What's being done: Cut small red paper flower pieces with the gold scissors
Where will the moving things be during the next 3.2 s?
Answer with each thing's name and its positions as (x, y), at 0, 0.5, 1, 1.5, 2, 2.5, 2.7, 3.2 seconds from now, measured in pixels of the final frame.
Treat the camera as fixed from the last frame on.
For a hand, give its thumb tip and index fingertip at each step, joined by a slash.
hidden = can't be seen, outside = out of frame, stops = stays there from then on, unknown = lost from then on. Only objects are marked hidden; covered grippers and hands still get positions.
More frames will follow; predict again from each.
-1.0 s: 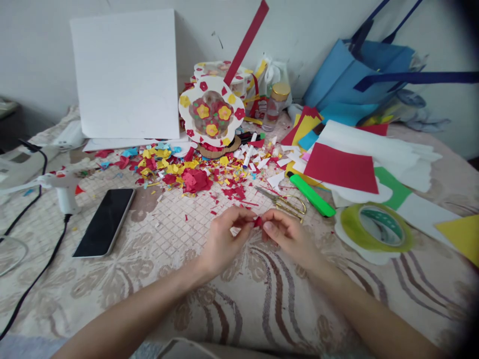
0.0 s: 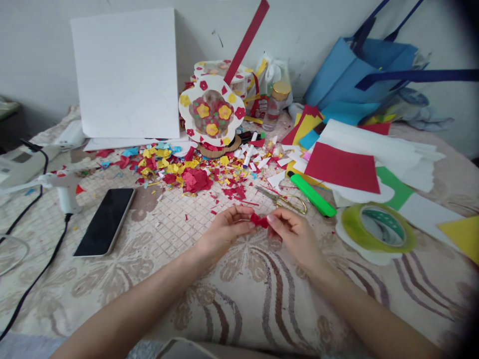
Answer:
small red paper flower: (259, 221) (258, 223) (250, 217) (186, 175) (201, 179) hidden hidden hidden
left hand: (257, 227)/(253, 214) (256, 221)/(251, 217) (244, 209)/(239, 209) (186, 169)/(187, 165) (203, 178)/(206, 172) (201, 179)/(205, 174) (202, 180)/(207, 176) (231, 213)/(237, 214)
right hand: (267, 217)/(267, 227) (270, 214)/(271, 230) (268, 216)/(266, 226) (262, 225)/(259, 230) (277, 216)/(272, 219) (361, 187)/(352, 173) (354, 186)/(352, 175) (350, 187)/(350, 177)

